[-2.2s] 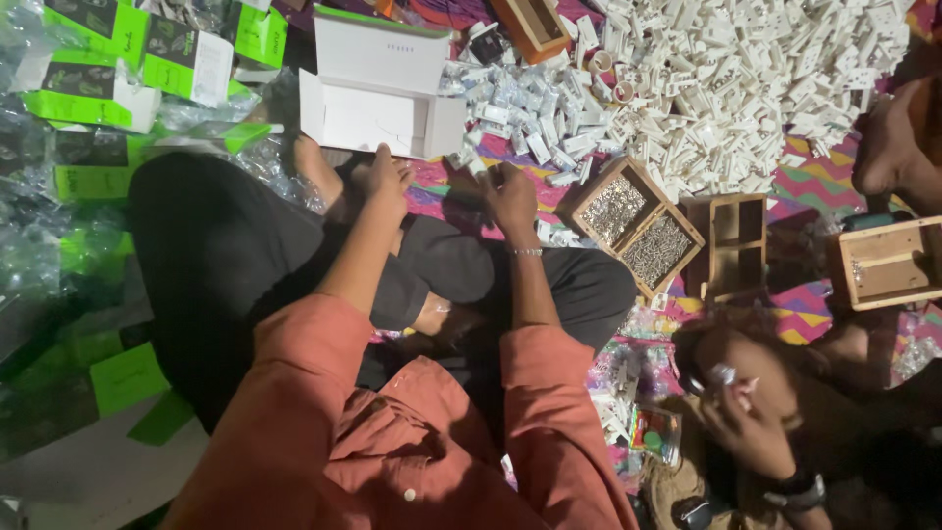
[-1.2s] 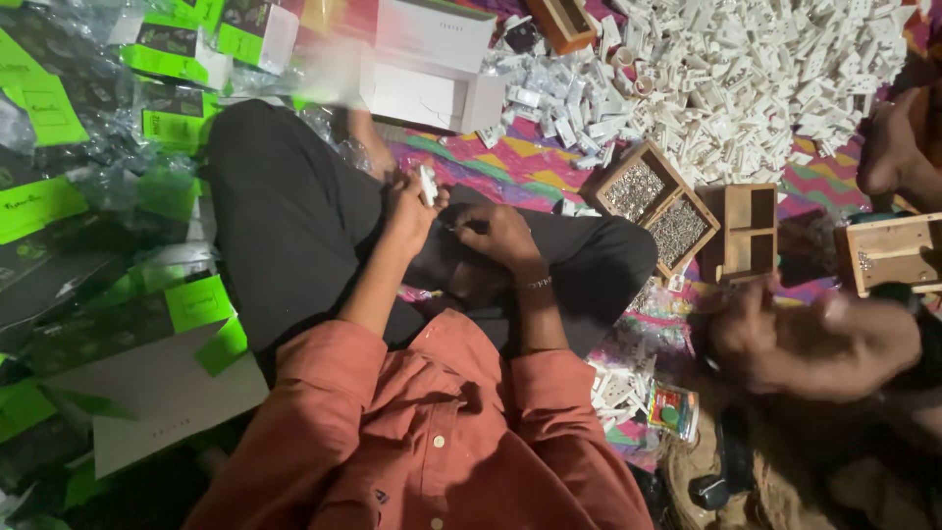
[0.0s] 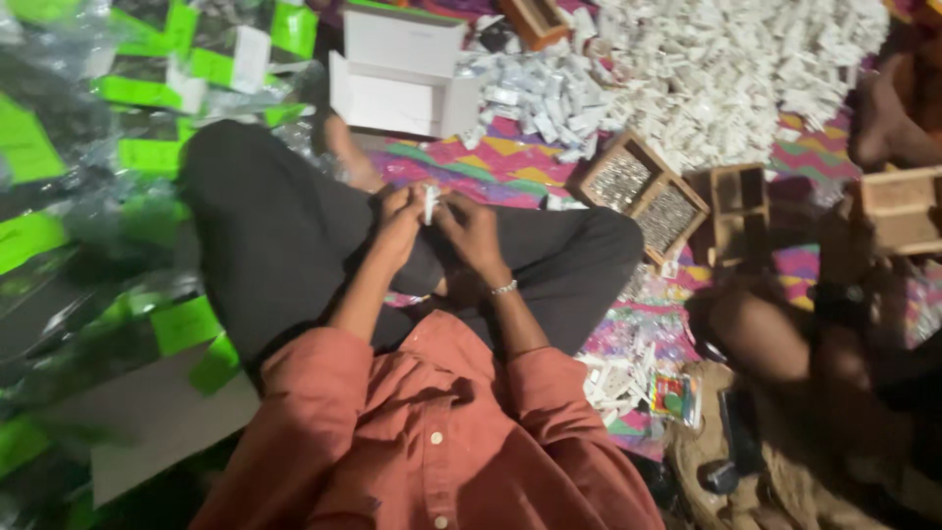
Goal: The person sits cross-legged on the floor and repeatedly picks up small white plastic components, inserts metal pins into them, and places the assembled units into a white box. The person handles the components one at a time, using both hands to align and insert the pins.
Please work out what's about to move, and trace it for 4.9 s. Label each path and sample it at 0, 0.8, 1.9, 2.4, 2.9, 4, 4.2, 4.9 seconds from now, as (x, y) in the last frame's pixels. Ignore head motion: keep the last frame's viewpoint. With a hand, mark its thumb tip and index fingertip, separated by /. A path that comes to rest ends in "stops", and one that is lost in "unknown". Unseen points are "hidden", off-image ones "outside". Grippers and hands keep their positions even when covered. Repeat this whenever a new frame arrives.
white plastic switch: (430, 203) (425, 230) (442, 219) (438, 219) (441, 220) (435, 218) (434, 221) (441, 230)
left hand: (427, 195)/(440, 190) (421, 219)/(425, 208) (446, 218)/(443, 216) stops
right hand: (444, 217)/(446, 209) (436, 234)/(437, 224) (447, 227)/(456, 223) (448, 227)/(453, 218) (443, 230)/(449, 224) (453, 241)/(453, 234) (453, 248)/(448, 239) (443, 241)/(451, 244)

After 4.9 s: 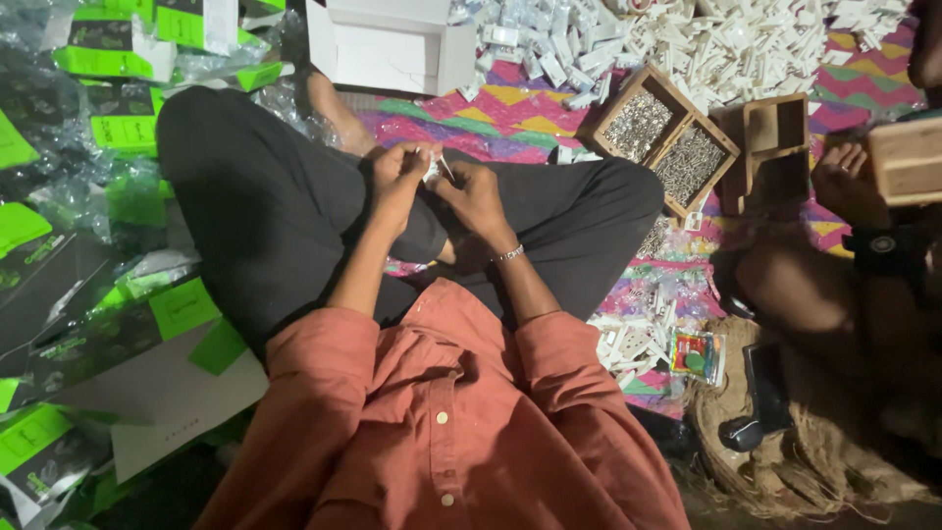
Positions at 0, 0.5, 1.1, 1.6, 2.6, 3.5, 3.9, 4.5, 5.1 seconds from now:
thin metal hand tool: (446, 166) (463, 162) (484, 157) (506, 153) (480, 163) (483, 164) (484, 164) (514, 153) (504, 159)
clear plastic wrapper: hidden hidden (458, 161) (470, 147) (455, 157) (459, 164) (459, 160) (489, 150) (475, 152)
left hand: (429, 152)/(432, 149) (434, 157)/(435, 146) (446, 178)/(440, 157) (452, 173)/(457, 170) (441, 161)/(451, 150) (436, 162)/(443, 151) (444, 170)/(444, 140) (437, 158)/(441, 163) (428, 153)/(439, 144)
right hand: (434, 180)/(444, 184) (454, 167)/(460, 166) (475, 152)/(477, 149) (499, 145)/(496, 141) (461, 151)/(465, 157) (446, 170)/(450, 160) (460, 162)/(456, 160) (498, 132)/(487, 152) (477, 149)/(473, 161)

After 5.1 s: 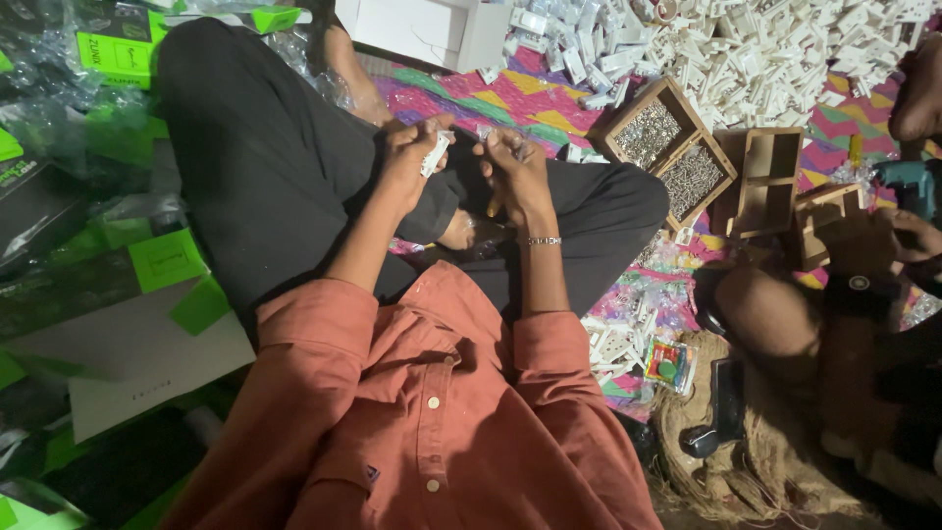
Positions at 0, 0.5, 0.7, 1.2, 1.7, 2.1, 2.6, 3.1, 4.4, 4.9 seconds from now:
white plastic switch: (436, 152) (418, 142) (418, 145) (443, 163) (431, 148) (440, 143) hidden hidden hidden hidden
thin metal hand tool: (517, 149) (482, 152) (499, 89) (506, 131) (365, 226) hidden hidden hidden hidden hidden
clear plastic wrapper: (487, 137) (467, 169) (447, 163) (385, 143) (295, 114) (325, 156) stops
bunch of wrapped white switches: (581, 41) (581, 41) (581, 41) (581, 41) (581, 41) (581, 41) (581, 41) (581, 41) (581, 41) (557, 39)
left hand: (435, 131)/(448, 123) (407, 110)/(420, 121) (408, 112)/(424, 127) (444, 126)/(451, 151) (426, 121)/(438, 127) (399, 105)/(441, 102) (421, 116)/(438, 113) (437, 135)/(448, 133) (524, 123)/(519, 101) (554, 67)/(544, 8)
right hand: (491, 135)/(485, 146) (467, 159)/(467, 167) (481, 83)/(470, 96) (483, 114)/(485, 139) (360, 248)/(353, 153) (421, 155)/(439, 116) (708, 45)/(703, 40) (499, 92)/(519, 59) (582, 69)/(590, 49) (567, 35)/(602, 7)

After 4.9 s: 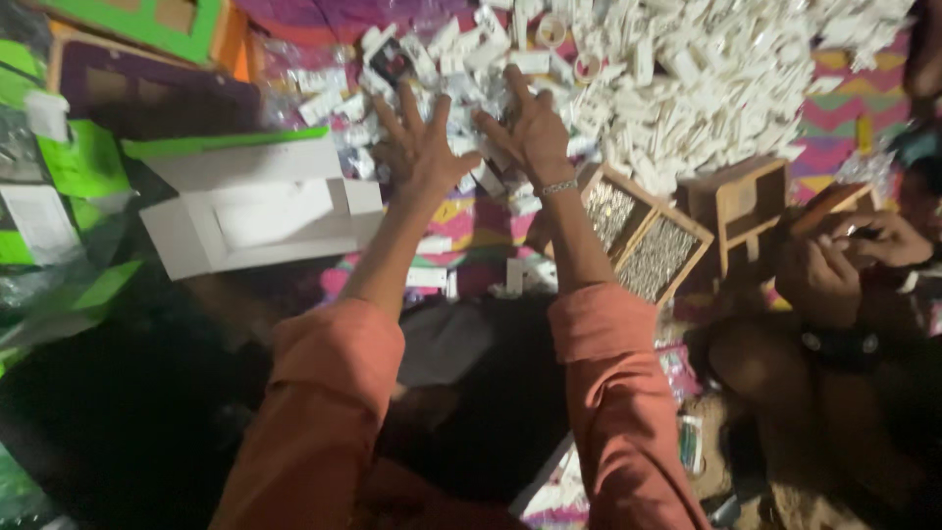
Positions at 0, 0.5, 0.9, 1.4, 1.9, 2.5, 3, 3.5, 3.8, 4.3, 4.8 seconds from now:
white plastic switch: hidden hidden hidden (446, 219) (392, 246) (319, 285) (358, 302) (349, 303) (356, 321) (369, 303) (360, 309)
thin metal hand tool: hidden hidden hidden hidden hidden (401, 290) (366, 345) (362, 369) (381, 336) (391, 325) (387, 303)
bunch of wrapped white switches: (465, 135) (455, 203) (465, 254) (453, 242) stops
left hand: (472, 160)/(442, 98) (458, 235)/(449, 170) (462, 292)/(453, 224) (457, 236)/(454, 217) (410, 252)/(394, 207) (290, 270)/(311, 269) (334, 277)/(358, 282) (321, 277)/(348, 283) (337, 286)/(365, 287) (380, 306)/(369, 291) (351, 304)/(352, 285)
right hand: (478, 120)/(512, 68) (457, 213)/(464, 167) (469, 269)/(468, 234) (476, 217)/(478, 205) (415, 286)/(416, 254) (396, 302)/(396, 284) (367, 347)/(356, 326) (361, 377)/(353, 363) (357, 347)/(363, 332) (376, 323)/(385, 315) (391, 305)/(388, 295)

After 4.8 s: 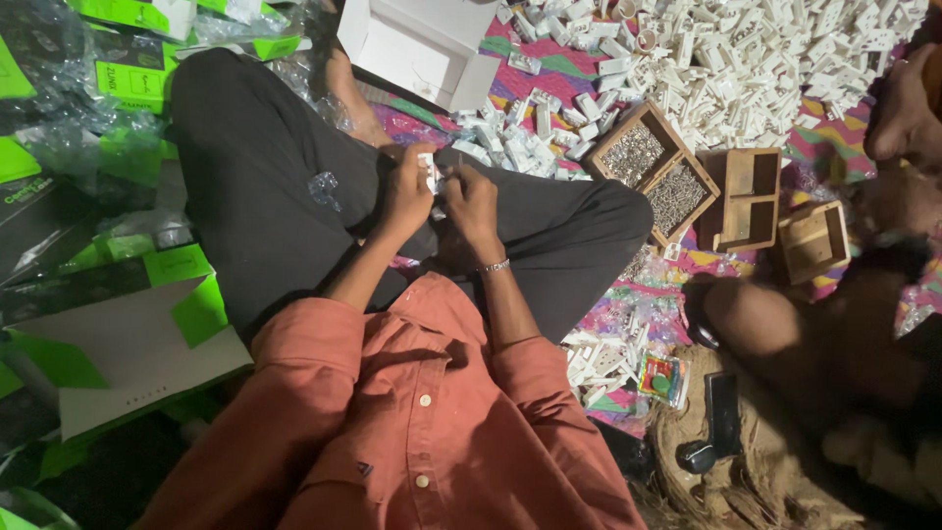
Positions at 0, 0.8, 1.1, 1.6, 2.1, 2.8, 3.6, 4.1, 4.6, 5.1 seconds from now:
white plastic switch: (428, 172) (399, 143) (403, 149) (434, 165) (419, 160) (419, 156) (418, 212) (426, 199) (433, 186) hidden
thin metal hand tool: (450, 177) (437, 214) hidden hidden hidden hidden hidden hidden (443, 177) hidden
left hand: (425, 161)/(431, 145) (413, 141)/(403, 133) (417, 146)/(410, 134) (430, 156)/(432, 134) (406, 152)/(417, 137) (410, 147)/(416, 135) (436, 156)/(443, 159) (419, 149)/(433, 157) (398, 139)/(417, 133) (407, 142)/(421, 139)
right hand: (455, 177)/(451, 173) (444, 232)/(441, 223) (446, 156)/(457, 147) (459, 153)/(457, 161) (443, 167)/(443, 160) (438, 159)/(434, 165) (520, 150)/(504, 157) (379, 218)/(379, 189) (429, 199)/(446, 195) (594, 114)/(606, 122)

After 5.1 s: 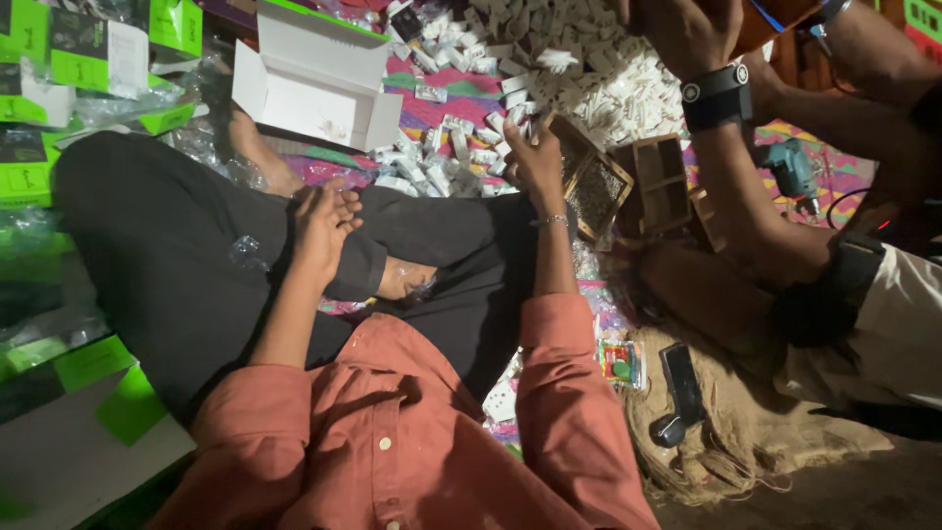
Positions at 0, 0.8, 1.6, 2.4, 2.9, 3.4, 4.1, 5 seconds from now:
white plastic switch: hidden hidden (374, 195) (356, 203) stops
thin metal hand tool: hidden hidden (397, 186) (370, 215) hidden hidden (376, 218) hidden
left hand: (328, 188)/(343, 182) (341, 190)/(354, 184) (356, 198)/(366, 191) (354, 200)/(357, 190) (357, 201)/(348, 193) (358, 201)/(348, 191) (339, 190)/(344, 184) (370, 212)/(357, 192)
right hand: (503, 131)/(517, 137) (468, 147)/(495, 122) (398, 195)/(399, 183) (371, 223)/(372, 216) (370, 217)/(376, 219) (374, 229)/(365, 220) (369, 225)/(380, 220) (364, 222)/(367, 208)

